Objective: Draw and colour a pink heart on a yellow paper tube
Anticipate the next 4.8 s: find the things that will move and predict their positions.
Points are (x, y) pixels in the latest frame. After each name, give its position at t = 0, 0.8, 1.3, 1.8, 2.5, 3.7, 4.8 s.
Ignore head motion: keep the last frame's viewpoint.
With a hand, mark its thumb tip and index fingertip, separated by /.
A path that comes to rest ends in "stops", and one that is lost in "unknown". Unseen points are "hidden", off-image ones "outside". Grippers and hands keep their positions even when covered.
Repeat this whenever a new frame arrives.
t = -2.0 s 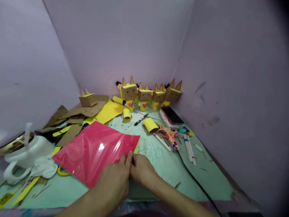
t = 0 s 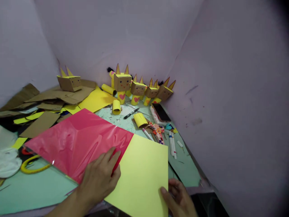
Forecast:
pack of coloured paper in clear plastic sleeve: (80, 140) (92, 152) (85, 141) (85, 139) (85, 134) (107, 139) (102, 138)
pale yellow paper sheet: (141, 174) (121, 154) (135, 171) (141, 173) (135, 168) (129, 173) (136, 158)
right hand: (164, 184)/(165, 181) (137, 142)/(132, 138) (146, 163)/(142, 163) (153, 181)/(149, 173) (146, 168)/(139, 160) (143, 164)/(138, 151) (141, 167)/(140, 155)

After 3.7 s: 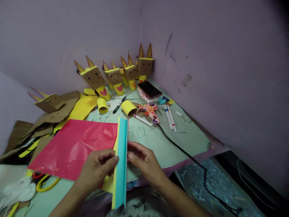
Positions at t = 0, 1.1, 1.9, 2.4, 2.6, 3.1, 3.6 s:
pack of coloured paper in clear plastic sleeve: (76, 146) (71, 148) (71, 151) (71, 150) (71, 150) (68, 150) (74, 155)
pale yellow paper sheet: (115, 169) (121, 151) (125, 153) (124, 151) (121, 151) (111, 149) (124, 162)
left hand: (121, 157)/(118, 166) (120, 157)/(114, 169) (127, 170)/(123, 164) (127, 176)/(121, 163) (124, 173)/(123, 165) (107, 169)/(107, 176) (156, 200)/(161, 195)
right hand: (127, 154)/(124, 143) (126, 158)/(127, 146) (131, 154)/(131, 147) (130, 155)/(130, 147) (131, 153)/(131, 147) (132, 157)/(134, 151) (132, 149)/(134, 154)

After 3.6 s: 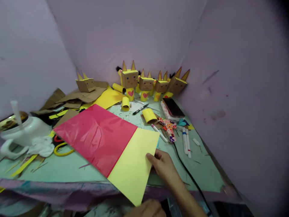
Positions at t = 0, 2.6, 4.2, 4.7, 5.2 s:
pack of coloured paper in clear plastic sleeve: (97, 135) (99, 130) (104, 138) stops
pale yellow paper sheet: (135, 162) (138, 165) (148, 156) (193, 189) (137, 126)
left hand: (158, 213)/(163, 211) (130, 143)/(134, 134) (135, 187)/(146, 177) unknown
right hand: (146, 153)/(145, 159) (144, 162)/(142, 162) (140, 167)/(137, 166) (146, 169)/(138, 167) (170, 155)/(163, 149)

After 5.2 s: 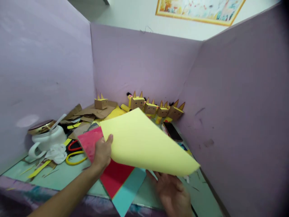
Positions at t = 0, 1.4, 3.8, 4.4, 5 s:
pack of coloured paper in clear plastic sleeve: (111, 170) (115, 152) (115, 152) (115, 152) (129, 138)
pale yellow paper sheet: (142, 143) (207, 149) (179, 155) stops
left hand: (114, 133)/(115, 134) (113, 146)/(114, 147) (106, 122)/(98, 126) unknown
right hand: (170, 170)/(164, 165) (203, 169)/(201, 173) (147, 173)/(145, 171) (137, 171)/(135, 168) (158, 143)/(153, 138)

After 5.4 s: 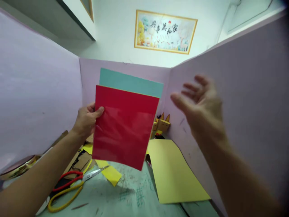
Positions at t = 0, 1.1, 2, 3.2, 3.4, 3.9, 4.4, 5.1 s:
pack of coloured paper in clear plastic sleeve: (126, 122) (131, 148) (120, 156) (110, 176) (110, 172) (109, 177) stops
left hand: (109, 108)/(107, 106) (116, 139)/(115, 135) unknown
right hand: (167, 96)/(185, 79) (143, 135)/(145, 129) (144, 127)/(145, 119) (135, 187)/(136, 185) (128, 187)/(132, 184) (127, 169)/(127, 171) (132, 180)/(136, 180) (144, 185)/(145, 186)

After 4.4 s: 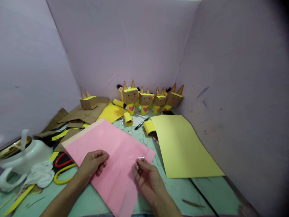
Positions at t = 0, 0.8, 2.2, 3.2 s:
pack of coloured paper in clear plastic sleeve: (111, 157) (109, 157) (113, 136) (116, 125)
left hand: (110, 155)/(107, 161) (128, 181)/(131, 178) (93, 66)/(98, 74) (89, 123)/(92, 111)
right hand: (136, 160)/(141, 159) (150, 165)/(150, 164) (137, 124)/(141, 116) (137, 116)/(139, 112)

